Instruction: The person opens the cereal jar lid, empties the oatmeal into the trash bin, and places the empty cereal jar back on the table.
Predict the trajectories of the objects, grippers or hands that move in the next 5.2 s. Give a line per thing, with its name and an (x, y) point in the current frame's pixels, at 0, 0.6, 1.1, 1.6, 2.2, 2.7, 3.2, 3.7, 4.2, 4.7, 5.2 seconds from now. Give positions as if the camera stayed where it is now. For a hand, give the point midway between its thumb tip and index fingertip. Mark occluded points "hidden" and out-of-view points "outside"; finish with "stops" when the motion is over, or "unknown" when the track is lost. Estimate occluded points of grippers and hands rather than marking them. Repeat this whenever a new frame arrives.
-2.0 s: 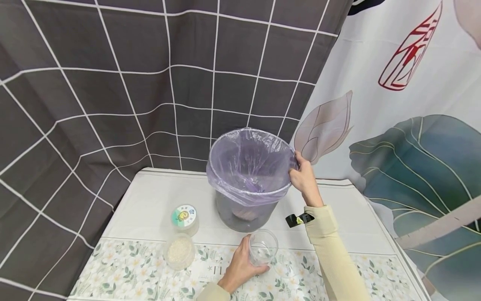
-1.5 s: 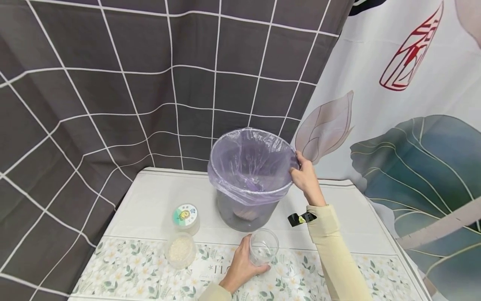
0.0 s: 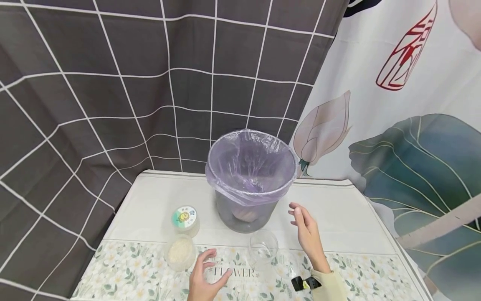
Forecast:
clear plastic jar of oatmeal: (180, 253) (180, 253) (180, 254) (180, 254) (198, 256) (212, 250) (229, 244) (243, 242) (247, 245) stops
translucent round jar lid: (180, 251) (180, 251) (179, 251) (180, 251) (199, 252) (213, 245) (231, 238) (246, 237) (252, 240) (256, 240) (256, 242)
left hand: (224, 262) (184, 254) (175, 260) (181, 257) (200, 258) (216, 250) (233, 244) (247, 243) (253, 245) (257, 246) (260, 249)
right hand: (297, 207) (295, 229) (291, 233) (287, 233) (284, 233) (282, 233) (279, 232) (268, 232) (261, 233) (256, 234) (252, 237)

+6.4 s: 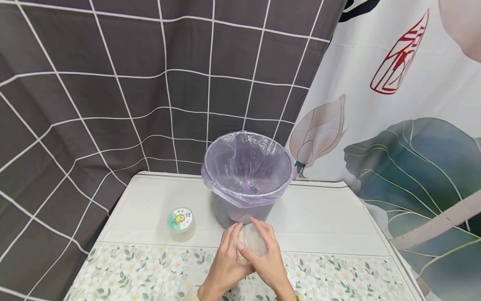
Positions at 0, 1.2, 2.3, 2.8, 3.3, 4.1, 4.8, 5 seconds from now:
clear plastic jar of oatmeal: (246, 246) (243, 254) (242, 260) (241, 263) (241, 263) (238, 249) stops
translucent round jar lid: (253, 242) (251, 250) (250, 258) (250, 261) (250, 261) (248, 247) stops
left hand: (255, 245) (256, 253) (253, 264) (251, 269) (252, 267) (246, 249) stops
right hand: (247, 232) (244, 246) (239, 262) (239, 266) (239, 267) (246, 243) (246, 238) (245, 238)

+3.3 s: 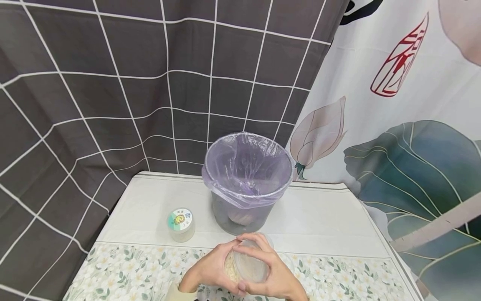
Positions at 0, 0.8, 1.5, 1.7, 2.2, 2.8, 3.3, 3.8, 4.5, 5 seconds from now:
clear plastic jar of oatmeal: (241, 263) (238, 250) (240, 248) (240, 248) (240, 250) (238, 252) (236, 256) (235, 258) stops
translucent round jar lid: (250, 262) (248, 248) (251, 247) (250, 246) (250, 248) (247, 251) (245, 254) (245, 256) (246, 256) (250, 254)
left hand: (252, 268) (246, 250) (245, 248) (245, 249) (245, 250) (245, 255) (247, 259) stops
right hand: (239, 268) (246, 244) (246, 239) (245, 239) (243, 241) (241, 244) (238, 249) (237, 253) (239, 252) (243, 249)

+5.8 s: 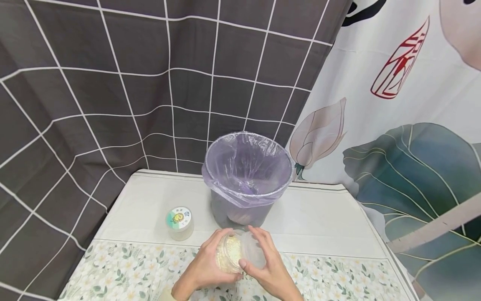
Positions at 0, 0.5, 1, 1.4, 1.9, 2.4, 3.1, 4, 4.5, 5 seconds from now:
clear plastic jar of oatmeal: (230, 254) (230, 252) (229, 251) (227, 251) (225, 249) (223, 246) (220, 242) (216, 236) (214, 232) (210, 229)
translucent round jar lid: (253, 251) (257, 250) (260, 249) (265, 250) (277, 251) (284, 252) (289, 253) (294, 259) (296, 264) (297, 265)
left hand: (241, 254) (239, 252) (237, 251) (235, 251) (232, 249) (230, 247) (226, 243) (222, 237) (220, 233) (216, 229)
right hand: (248, 245) (252, 244) (256, 243) (263, 245) (274, 247) (283, 246) (287, 247) (293, 254) (295, 260) (297, 264)

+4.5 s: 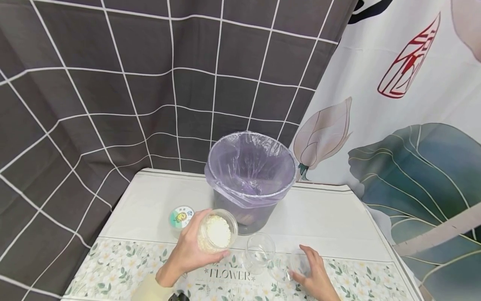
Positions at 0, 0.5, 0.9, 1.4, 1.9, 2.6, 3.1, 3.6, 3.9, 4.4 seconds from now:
clear plastic jar of oatmeal: (216, 232) (212, 229) (211, 227) (209, 225) (207, 222) (207, 218) (206, 216) stops
translucent round jar lid: (299, 265) (300, 267) (300, 268) (301, 269) (302, 269) (304, 269) (304, 270) (308, 273) stops
left hand: (222, 234) (218, 230) (217, 227) (215, 225) (213, 222) (212, 219) (211, 217) (210, 214) stops
right hand: (298, 261) (300, 266) (300, 268) (300, 269) (302, 269) (304, 269) (304, 270) (304, 265) (305, 262) (306, 254)

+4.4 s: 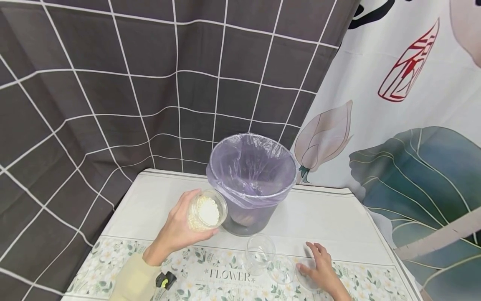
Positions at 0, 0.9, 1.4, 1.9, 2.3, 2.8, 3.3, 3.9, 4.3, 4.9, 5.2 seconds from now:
clear plastic jar of oatmeal: (206, 212) (203, 208) (203, 207) (201, 204) (201, 202) (201, 199) (201, 197) (202, 195) (203, 192) (203, 186) (203, 184)
left hand: (210, 213) (207, 210) (207, 207) (205, 205) (206, 203) (205, 199) (205, 197) (207, 195) (208, 192) (208, 187) (208, 185)
right hand: (306, 255) (306, 242) (305, 235) (305, 228) (306, 223) (306, 218) (309, 211) (311, 202) (312, 197) (312, 186) (313, 182)

